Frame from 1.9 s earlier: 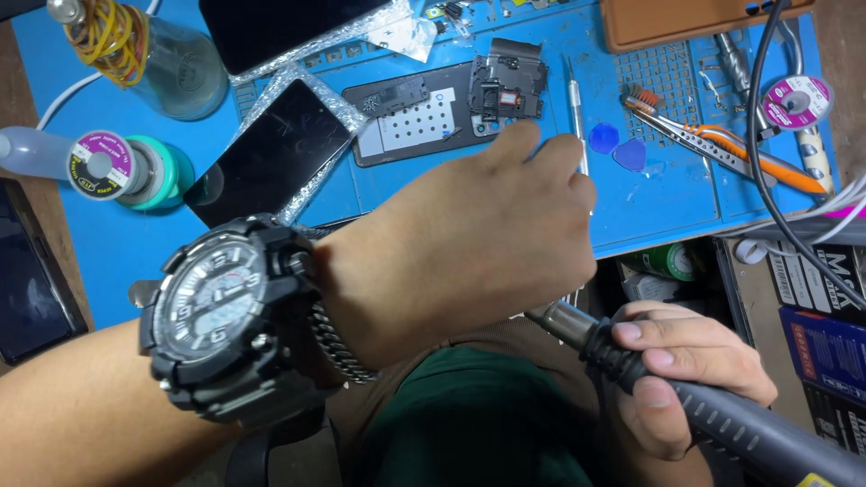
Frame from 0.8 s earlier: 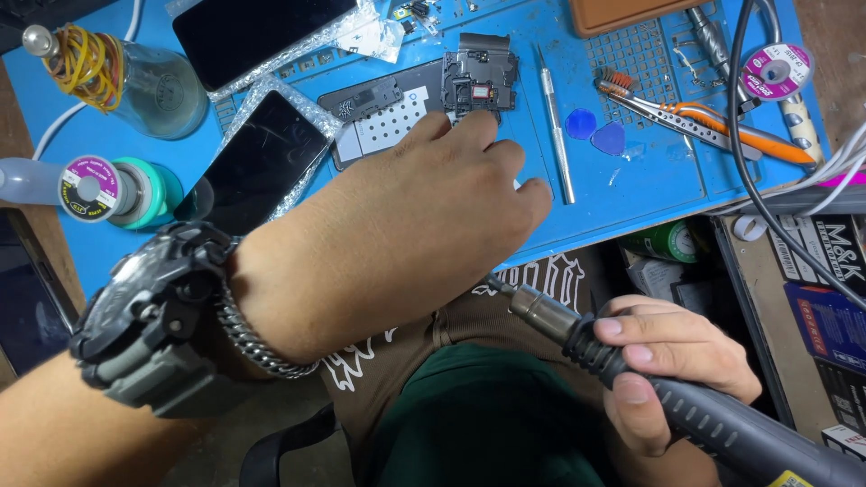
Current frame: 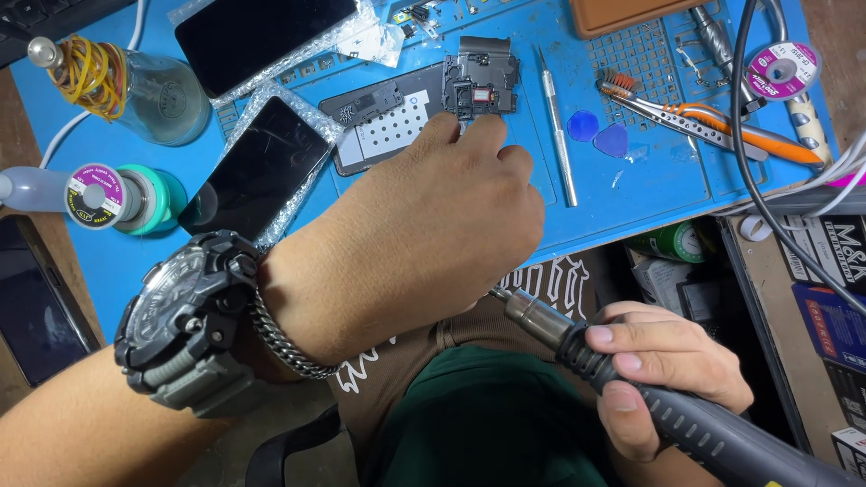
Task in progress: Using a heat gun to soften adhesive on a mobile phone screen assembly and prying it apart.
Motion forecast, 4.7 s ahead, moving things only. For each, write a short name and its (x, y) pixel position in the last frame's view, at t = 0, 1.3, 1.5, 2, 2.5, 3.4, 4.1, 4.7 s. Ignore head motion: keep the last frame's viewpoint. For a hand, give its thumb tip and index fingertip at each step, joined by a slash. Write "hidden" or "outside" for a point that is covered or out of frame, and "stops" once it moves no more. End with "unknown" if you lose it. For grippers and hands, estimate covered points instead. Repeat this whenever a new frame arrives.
black hot air gun with metal nozzle: (674, 413) (689, 424) (683, 426) (682, 427) (679, 430) (665, 429) (622, 441) (645, 434)
black opened phone assembly with foil patch: hidden (511, 245) (512, 245) (518, 243) (533, 245) hidden hidden hidden
left hand: (494, 201)/(471, 240) (504, 222)/(471, 236) (487, 227)/(471, 233) (515, 238)/(474, 222) (502, 210)/(477, 244) (493, 229)/(501, 251) (531, 242)/(470, 252) (488, 222)/(483, 257)
right hand: (621, 381)/(625, 362) (628, 390)/(634, 375) (619, 394)/(627, 375) (619, 397)/(627, 376) (616, 401)/(621, 382) (598, 395)/(604, 375) (567, 416)/(577, 396) (585, 405)/(594, 387)

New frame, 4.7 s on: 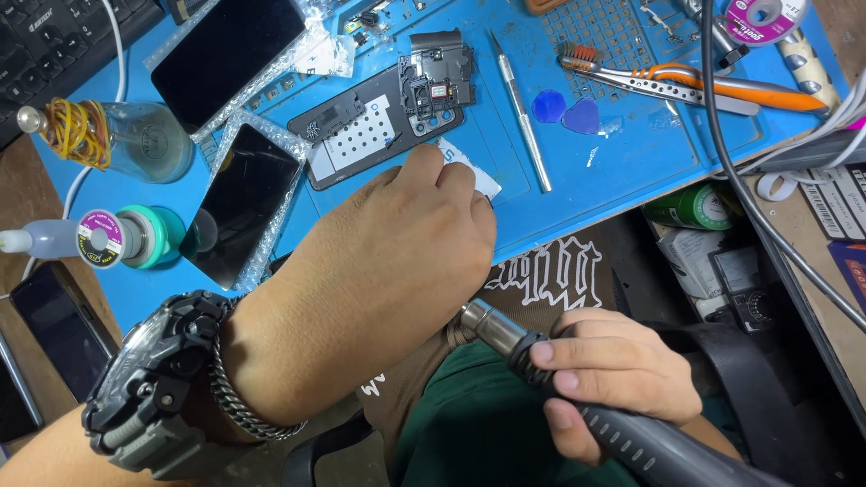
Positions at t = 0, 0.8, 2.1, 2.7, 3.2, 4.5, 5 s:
black hot air gun with metal nozzle: (612, 430) (620, 417) (595, 406) (614, 404) (681, 361) (669, 353) (663, 345)
black opened phone assembly with foil patch: hidden hidden (287, 261) hidden hidden (315, 246) (321, 245)
left hand: (434, 225)/(435, 260) (486, 233)/(446, 237) (448, 242)/(440, 298) (482, 245)/(439, 237) (425, 225)/(437, 246) (446, 230)/(450, 265) (451, 239)/(458, 261)
right hand: (551, 402)/(558, 383) (567, 392)/(576, 367) (535, 385)/(544, 362) (556, 378)/(566, 354) (624, 324)/(629, 306) (625, 323)/(630, 308) (618, 314)/(626, 297)

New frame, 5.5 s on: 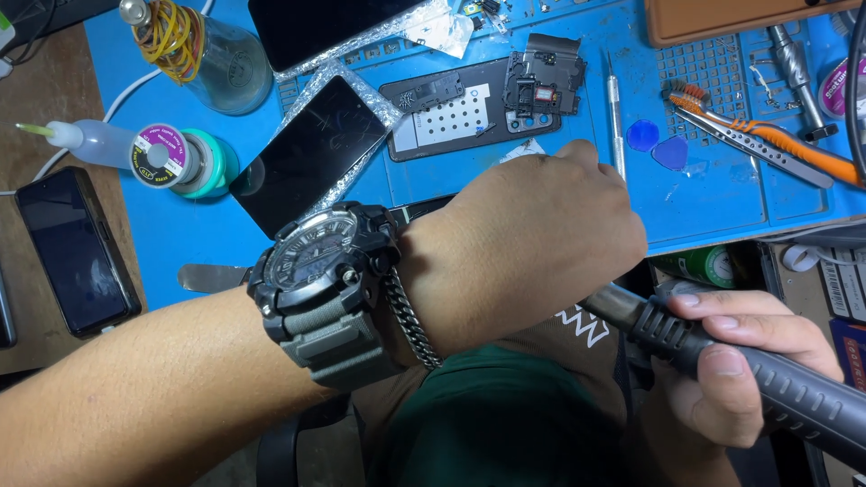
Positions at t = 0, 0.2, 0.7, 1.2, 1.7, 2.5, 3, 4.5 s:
black hot air gun with metal nozzle: (758, 379) (748, 379) (748, 385) (739, 388) (748, 385) (773, 383) (744, 373) (752, 391)
black opened phone assembly with foil patch: (426, 208) (424, 210) (425, 213) (435, 212) (404, 214) (417, 212) (396, 217) (408, 222)
left hand: (566, 237)/(563, 271) (569, 229)/(560, 276) (572, 227)/(556, 274) (567, 222)/(559, 272) (558, 221)/(544, 262) (556, 224)/(552, 268) (551, 224)/(558, 252) (567, 231)/(558, 281)
right hand: (723, 346)/(725, 331) (705, 342)/(712, 329) (709, 347)/(712, 336) (692, 354)/(694, 336) (707, 347)/(712, 337) (740, 355)/(742, 335) (691, 337)/(694, 318) (701, 350)/(702, 336)

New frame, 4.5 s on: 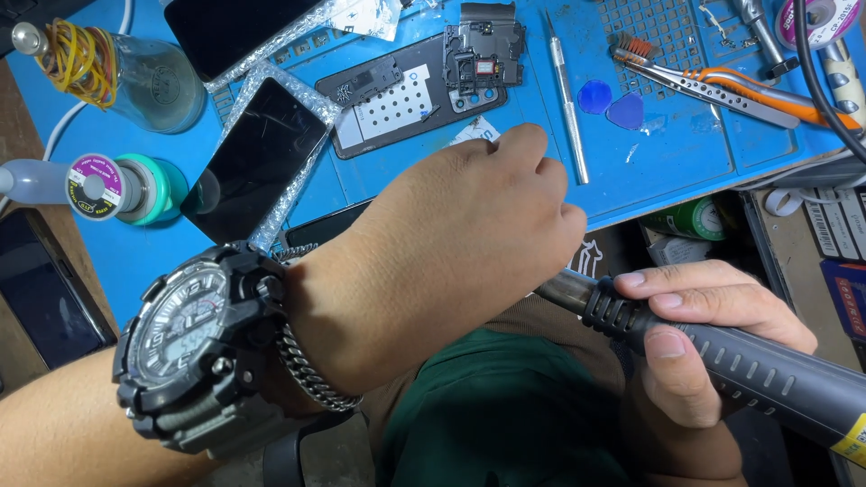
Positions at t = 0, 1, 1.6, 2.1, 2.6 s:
black hot air gun with metal nozzle: (717, 358) (708, 329) (710, 343) (703, 356) (703, 362)
left hand: (509, 213)/(504, 267) (484, 217)/(514, 232) (502, 215)/(494, 269) (487, 206)/(500, 229) (501, 209)/(505, 235)
right hand: (662, 321)/(665, 305) (649, 295)/(659, 281) (657, 308)/(660, 290) (652, 323)/(654, 308) (651, 330)/(654, 309)

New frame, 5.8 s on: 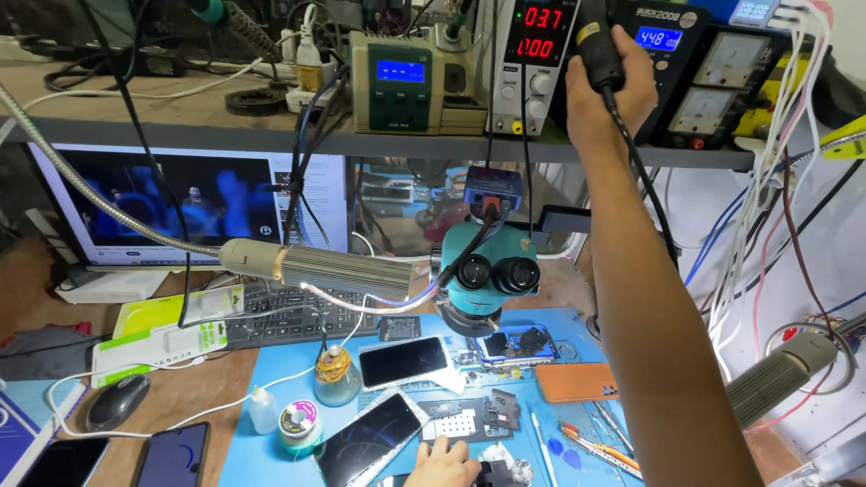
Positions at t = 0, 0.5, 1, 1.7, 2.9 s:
black hot air gun with metal nozzle: (597, 43) (592, 97) hidden hidden hidden
black opened phone assembly with foil patch: (480, 476) outside outside (483, 476) outside
left hand: (484, 485)/(469, 477) outside/(478, 477) outside/(490, 452) outside/(489, 452) outside/(497, 472)
right hand: (575, 57)/(614, 25) (573, 101)/(575, 94) (557, 317)/(585, 271) (542, 480)/(533, 445) outside

